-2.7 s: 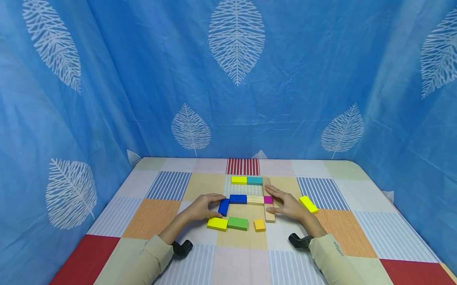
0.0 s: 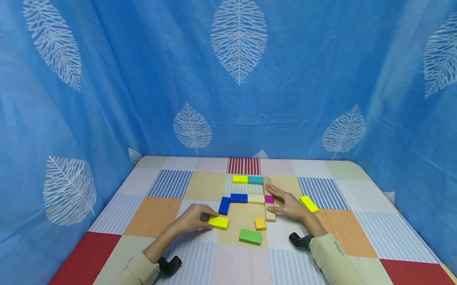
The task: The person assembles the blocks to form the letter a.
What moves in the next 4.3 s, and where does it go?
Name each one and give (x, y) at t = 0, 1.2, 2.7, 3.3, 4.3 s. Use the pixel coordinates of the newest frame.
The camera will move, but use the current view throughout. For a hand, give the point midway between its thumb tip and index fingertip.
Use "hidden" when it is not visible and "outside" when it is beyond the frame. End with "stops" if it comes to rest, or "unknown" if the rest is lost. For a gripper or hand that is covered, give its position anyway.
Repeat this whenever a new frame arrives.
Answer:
yellow rectangular block: (218, 222) (231, 225) (230, 223) (229, 221) (231, 219)
left hand: (217, 224) (230, 226) (226, 223) stops

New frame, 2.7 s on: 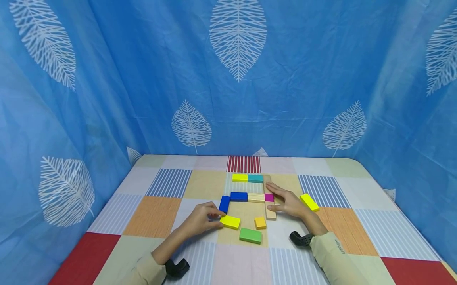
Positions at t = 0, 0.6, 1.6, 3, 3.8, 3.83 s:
left hand: (226, 222) (225, 220) (226, 219) (228, 205) stops

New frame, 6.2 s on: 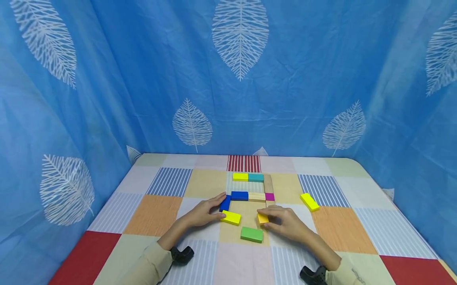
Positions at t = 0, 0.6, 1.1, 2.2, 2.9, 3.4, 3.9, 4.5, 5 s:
green rectangular block: (251, 234) (251, 234) (251, 234) (252, 223) stops
small orange square block: (263, 219) (281, 233) hidden hidden hidden hidden (281, 234) (272, 228) (269, 227)
right hand: (263, 219) (279, 234) (253, 236) (253, 222) (251, 221) (252, 220) (275, 225) (272, 230) (273, 228)

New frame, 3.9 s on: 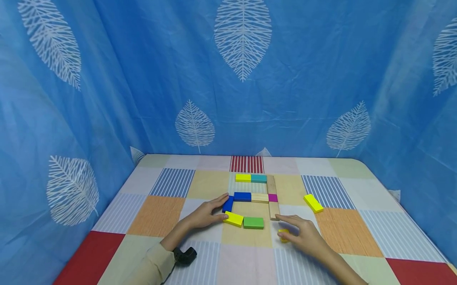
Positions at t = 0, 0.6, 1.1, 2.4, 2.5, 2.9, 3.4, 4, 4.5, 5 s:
small orange square block: (283, 235) (275, 229) (272, 228) (270, 225) stops
right hand: (278, 226) (275, 231) (276, 230) (275, 228) (275, 227) (275, 226) (280, 221) (312, 201) (315, 204) (315, 205)

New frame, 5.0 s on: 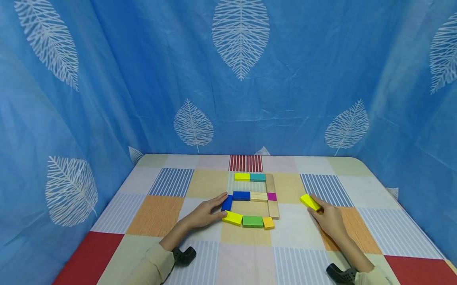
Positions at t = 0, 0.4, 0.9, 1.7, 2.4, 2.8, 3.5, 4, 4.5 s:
yellow rectangular block: (310, 203) (298, 211) (290, 220) stops
right hand: (314, 203) (301, 213) (291, 221) stops

